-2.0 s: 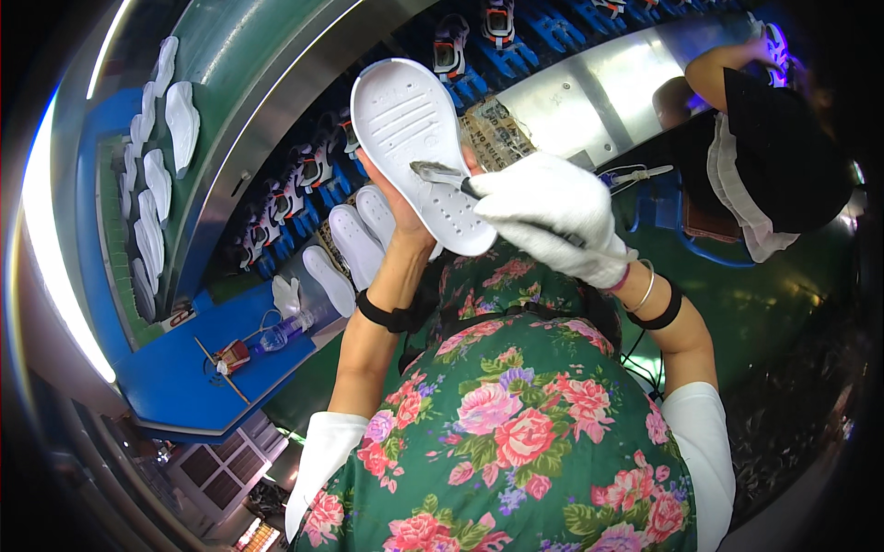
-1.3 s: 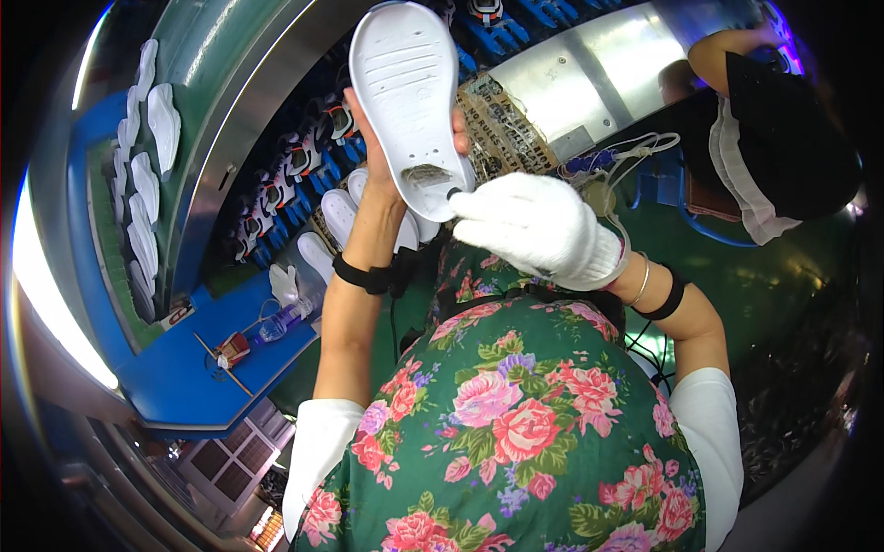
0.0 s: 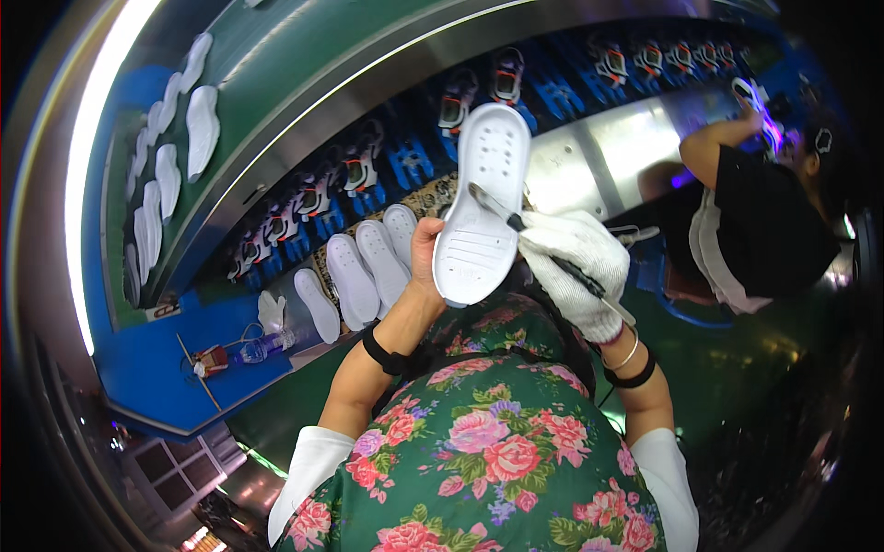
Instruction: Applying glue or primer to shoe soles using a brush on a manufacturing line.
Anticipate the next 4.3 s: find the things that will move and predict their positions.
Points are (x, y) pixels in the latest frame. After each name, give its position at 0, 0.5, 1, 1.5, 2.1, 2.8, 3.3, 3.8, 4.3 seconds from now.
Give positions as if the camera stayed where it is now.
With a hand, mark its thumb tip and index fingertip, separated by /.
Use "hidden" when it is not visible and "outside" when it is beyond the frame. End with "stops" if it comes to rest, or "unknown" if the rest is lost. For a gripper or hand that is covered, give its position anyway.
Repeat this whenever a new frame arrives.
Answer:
glue brush with black handle: (532, 235) (537, 197) (516, 236) (525, 214) (541, 245) (547, 260) (547, 283) (582, 223) (566, 228)
white shoe sole: (482, 204) (503, 212) (481, 197) (457, 168) (461, 153) (500, 145) (518, 155) (537, 161) (531, 164)
left hand: (426, 215)/(496, 195) (466, 210)/(520, 202) (444, 200)/(509, 181) (418, 167)/(493, 144) (413, 158)/(510, 147) (435, 143)/(537, 143) (451, 135)/(553, 148) (485, 128)/(558, 143) (488, 140)/(545, 145)
right hand: (531, 249)/(532, 235) (535, 232)/(526, 205) (518, 260)/(516, 243) (532, 242)/(527, 226) (530, 260)/(530, 242) (552, 275)/(551, 262) (551, 301)/(550, 289) (609, 232)/(603, 217) (572, 251)/(566, 232)

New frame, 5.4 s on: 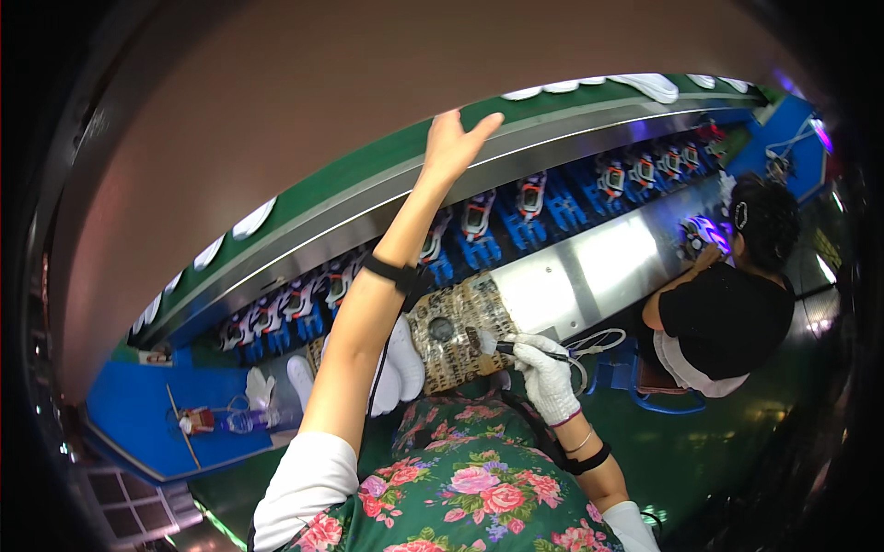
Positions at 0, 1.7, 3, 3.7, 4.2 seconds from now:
glue brush with black handle: (518, 349) (482, 364) (493, 376) (489, 402) (491, 404)
white shoe sole: hidden (480, 337) (455, 321) (443, 306) (480, 313)
left hand: (501, 119)/(460, 79) (435, 327)/(485, 305) (405, 307)/(482, 307) (389, 288)/(465, 280) (429, 273)/(504, 305)
right hand: (521, 350)/(520, 339) (489, 369)/(480, 355) (492, 397)/(488, 388) (488, 417)/(485, 406) (495, 421)/(490, 411)

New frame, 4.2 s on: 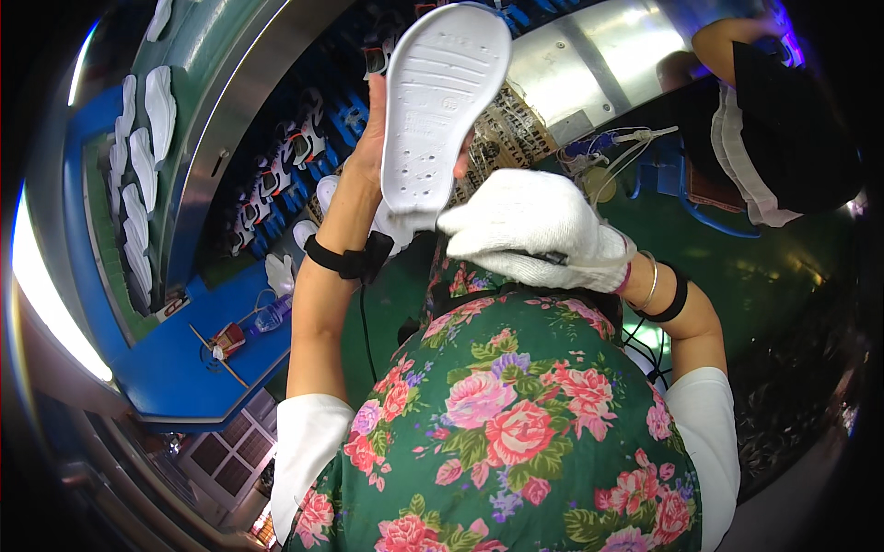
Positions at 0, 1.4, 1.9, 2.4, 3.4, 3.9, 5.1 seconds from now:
glue brush with black handle: (467, 232) (563, 98) (510, 110) (529, 80) (537, 102) (544, 148) (560, 167)
white shoe sole: (435, 108) (492, 105) (479, 104) (449, 76) (433, 39) (451, 27) (519, 24)
left hand: (348, 81)/(466, 88) (428, 108)/(511, 90) (432, 116)/(512, 93) (406, 83)/(487, 47) (377, 48)/(492, 14) (386, 34)/(485, 3) outside/(542, 9)
right hand: (481, 255)/(464, 244) (565, 123)/(565, 94) (528, 145)/(510, 102) (538, 128)/(528, 96) (545, 140)/(536, 116) (547, 163)/(543, 151) (570, 181)/(568, 164)

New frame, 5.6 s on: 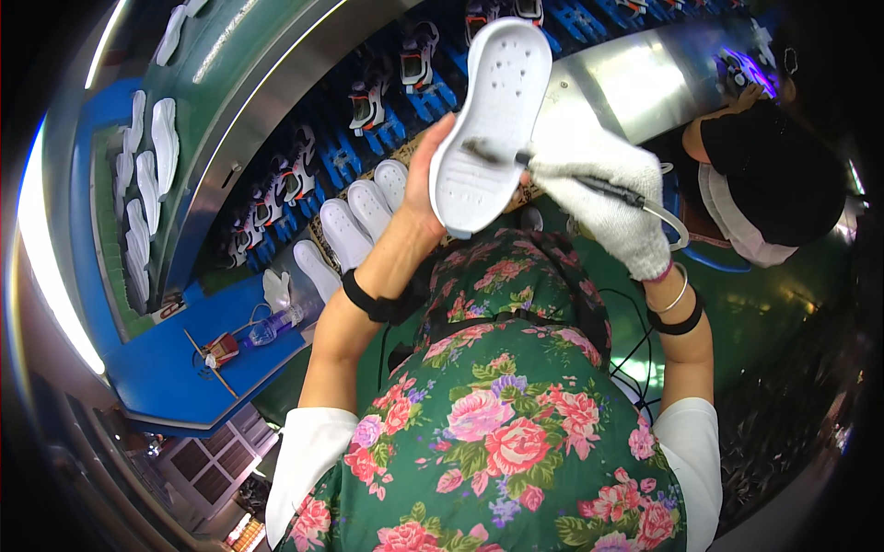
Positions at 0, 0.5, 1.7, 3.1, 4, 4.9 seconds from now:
glue brush with black handle: (550, 168) (565, 158) (579, 175) (513, 137) (532, 178) (530, 254)
white shoe sole: (490, 127) (365, 111) hidden hidden hidden hidden
white shoe sole: hidden hidden (337, 21) (483, 156) (454, 140) (466, 123)
left hand: (437, 114)/(510, 113) (285, 162)/(384, 86) (351, 64)/(290, 50) (412, 136)/(483, 105) (376, 131)/(477, 104) (391, 88)/(503, 98)
right hand: (551, 177)/(545, 158) (566, 173)/(562, 158) (574, 180)/(571, 169) (516, 164)/(510, 145) (531, 214)/(527, 200) (534, 274)/(523, 259)

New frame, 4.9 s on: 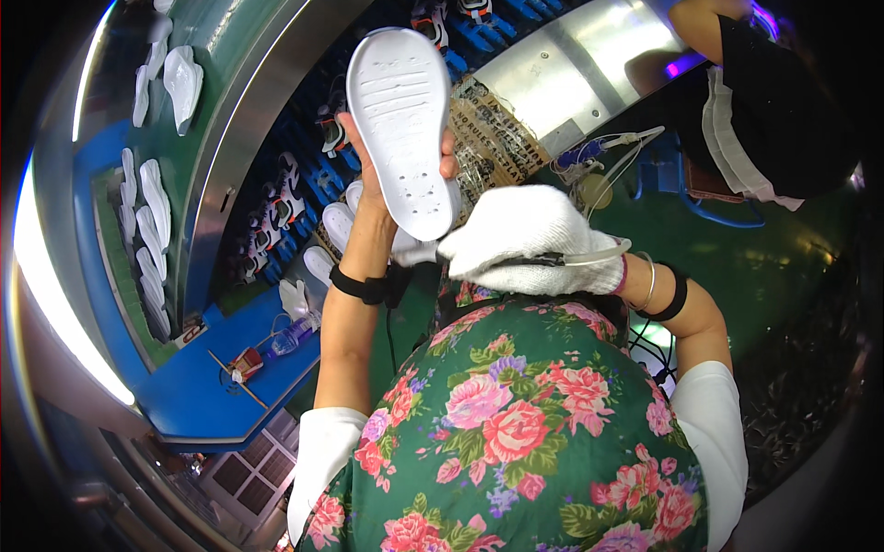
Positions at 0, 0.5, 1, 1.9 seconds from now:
glue brush with black handle: (470, 254) (490, 217) (519, 170) (490, 140)
white shoe sole: (405, 132) (434, 133) (464, 153) (463, 136)
left hand: (328, 118)/(437, 98) (370, 95)/(475, 101) (409, 146)/(456, 126) (425, 145)/(489, 117)
right hand: (480, 271)/(459, 261) (497, 222)/(488, 209) (513, 181)/(504, 166) (507, 162)/(486, 138)

